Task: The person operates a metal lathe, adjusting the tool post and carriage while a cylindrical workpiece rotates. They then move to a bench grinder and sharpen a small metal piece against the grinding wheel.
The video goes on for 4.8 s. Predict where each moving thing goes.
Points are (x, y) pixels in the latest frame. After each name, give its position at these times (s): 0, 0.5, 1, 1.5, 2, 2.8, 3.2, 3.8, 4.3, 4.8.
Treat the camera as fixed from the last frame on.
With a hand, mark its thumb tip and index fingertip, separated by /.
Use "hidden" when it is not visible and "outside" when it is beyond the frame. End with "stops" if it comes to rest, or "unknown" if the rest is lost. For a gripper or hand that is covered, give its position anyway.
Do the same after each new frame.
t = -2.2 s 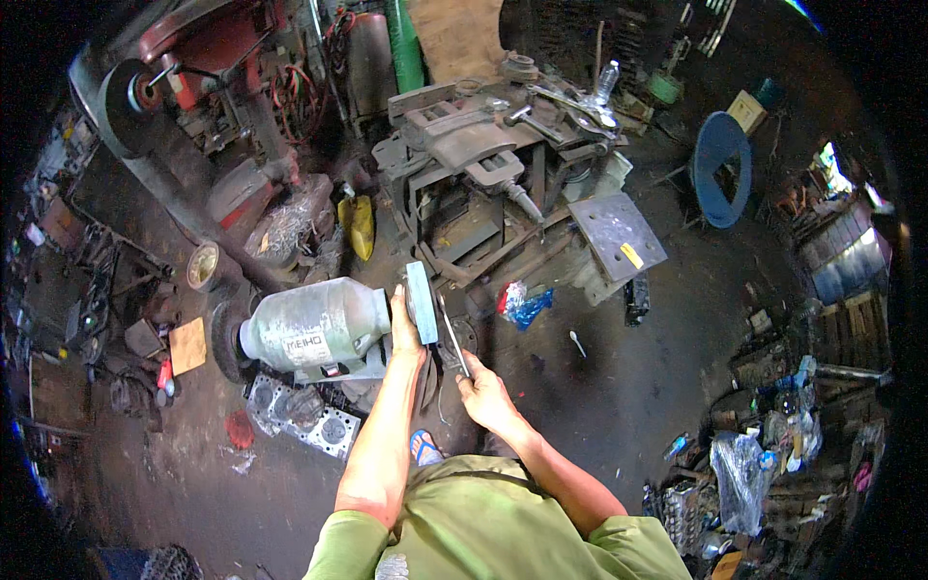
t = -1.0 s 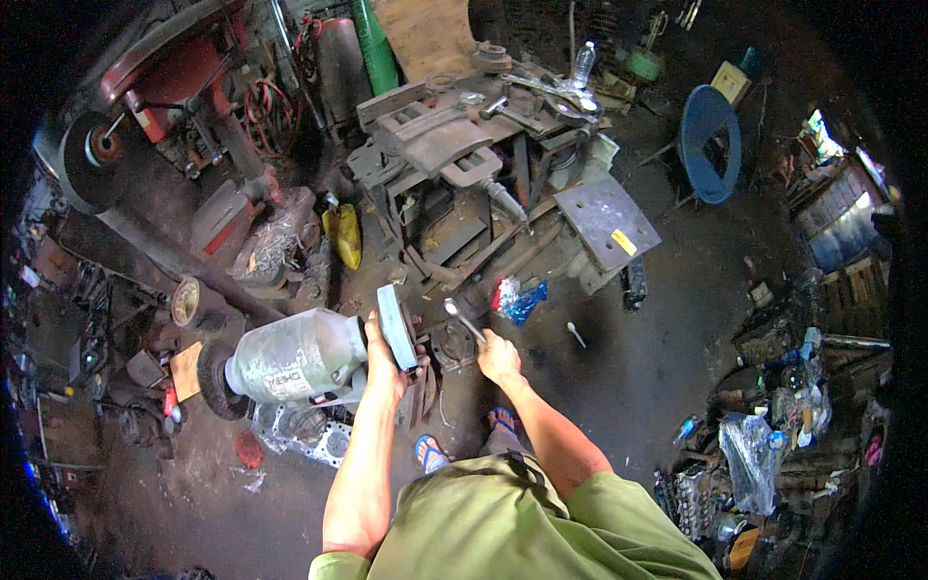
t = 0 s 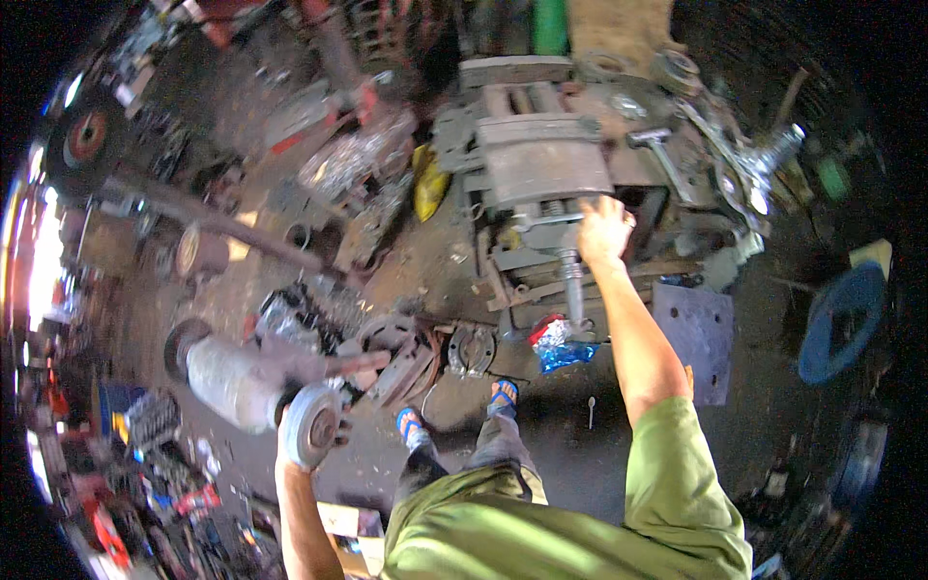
larger blue grinding wheel: (313, 426) (332, 407) (349, 394) (350, 390) (347, 392) (349, 389) (347, 392) (343, 396) (327, 412) (325, 410)
round metal flange washer: (323, 426) (323, 426) hidden hidden hidden hidden hidden hidden (375, 412) (335, 378)
left hand: (301, 399)/(332, 394) (309, 384)/(334, 376) (322, 373)/(355, 377) (324, 370)/(356, 374) (320, 372)/(351, 374) (322, 370)/(354, 372) (320, 370)/(352, 375) (313, 381)/(343, 373) (319, 456)/(306, 422) (335, 441)/(301, 424)
right hand: (585, 221)/(583, 208) (358, 406)/(360, 411) (358, 417)/(364, 402) (356, 413)/(360, 400) (354, 413)/(357, 400) (353, 412)/(355, 401) (358, 404)/(361, 401) (348, 408)/(362, 390) (379, 381)/(373, 369) (346, 391)/(331, 372)

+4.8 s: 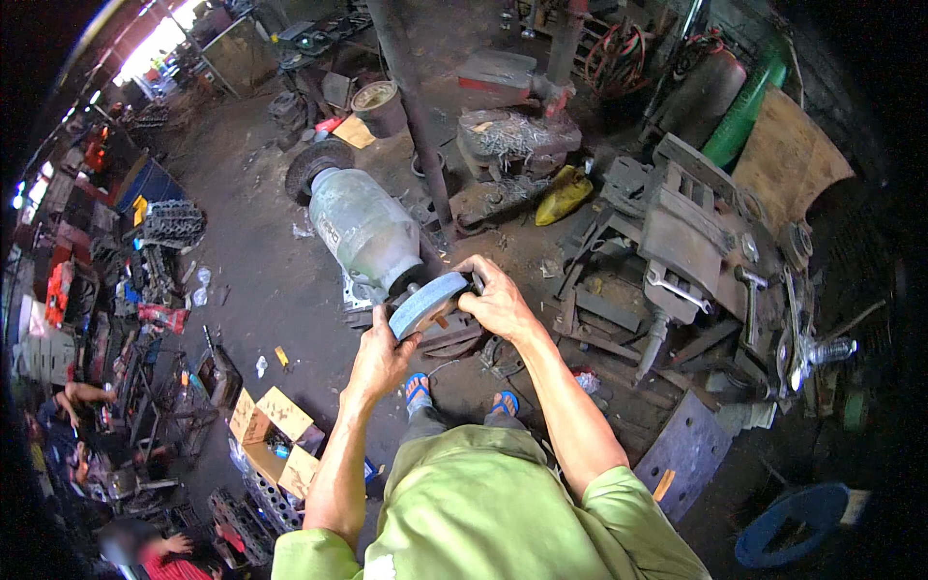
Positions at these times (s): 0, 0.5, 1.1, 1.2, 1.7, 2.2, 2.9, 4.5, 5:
larger blue grinding wheel: (429, 304) (435, 313) (479, 369) (492, 374) (522, 371) (521, 374) (520, 379) hidden hidden
round metal flange washer: (476, 283) (480, 287) (518, 345) (532, 350) hidden hidden hidden hidden hidden
small red bushing: hidden hidden (474, 357) (487, 359) (524, 364) (515, 377) (456, 340) (428, 309) (428, 309)
left hand: (414, 337)/(391, 303) (422, 350)/(399, 287) (457, 401)/(453, 349) (467, 403)/(472, 359) (487, 403)/(507, 365) (520, 386)/(505, 368) (453, 337)/(456, 336) outside outside
right hand: (467, 300)/(461, 278) (472, 308)/(464, 288) (515, 363)/(497, 342) (526, 369)/(508, 348) (552, 358)/(537, 350) (544, 370)/(540, 344) (539, 374)/(541, 352) (597, 415)/(604, 408) (589, 404)/(597, 399)

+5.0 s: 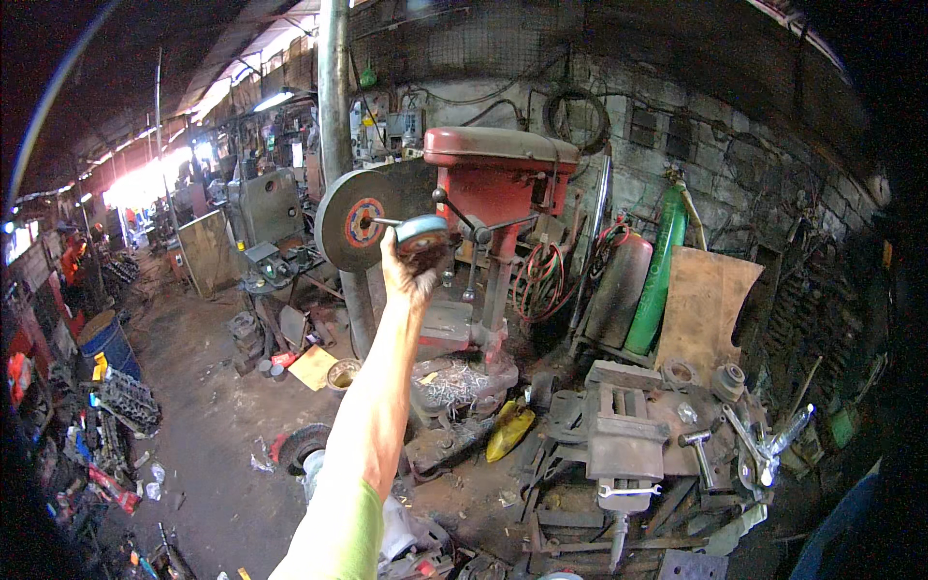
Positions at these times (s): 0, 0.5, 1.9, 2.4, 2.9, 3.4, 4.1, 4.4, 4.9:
larger blue grinding wheel: hidden (552, 533) (375, 210) (358, 223) hidden hidden hidden hidden hidden
smaller blue grinding wheel with orange label: (420, 236) (387, 360) hidden outside outside outside (438, 571) stops
left hand: (382, 227)/(411, 222) (335, 337)/(374, 327) unknown
right hand: outside (574, 531)/(581, 515) (373, 214)/(403, 204) (388, 267)/(401, 257) outside/(488, 577) outside/(457, 566) (454, 571)/(448, 550) stops

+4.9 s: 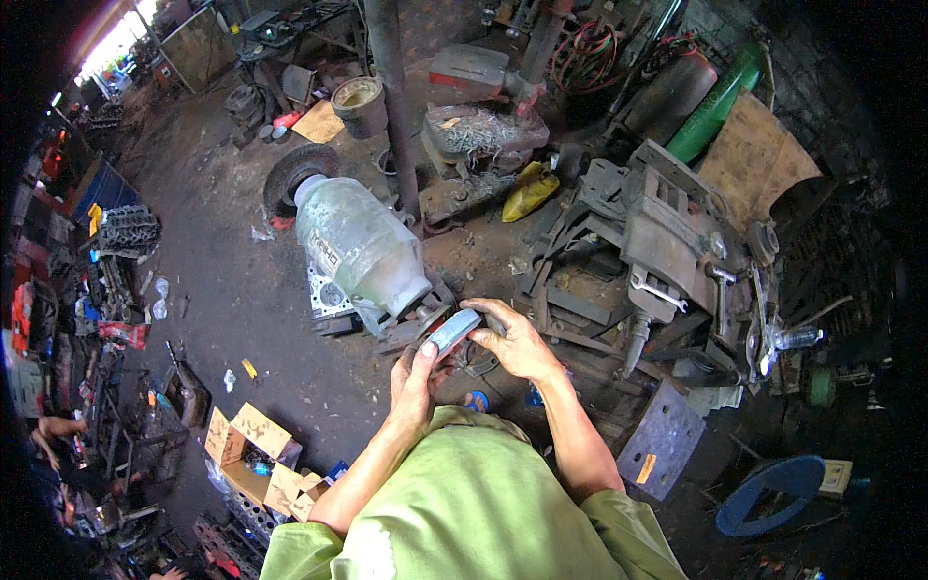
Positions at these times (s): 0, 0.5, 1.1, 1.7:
round metal flange washer: (493, 323) (483, 315) (472, 363) (463, 344)
left hand: (427, 346)/(438, 337) (420, 339)/(420, 327) (389, 330)/(403, 329) (434, 309)/(455, 325)
right hand: (471, 336)/(466, 305) (463, 326)/(463, 299) (483, 330)/(464, 352) (455, 355)/(472, 330)

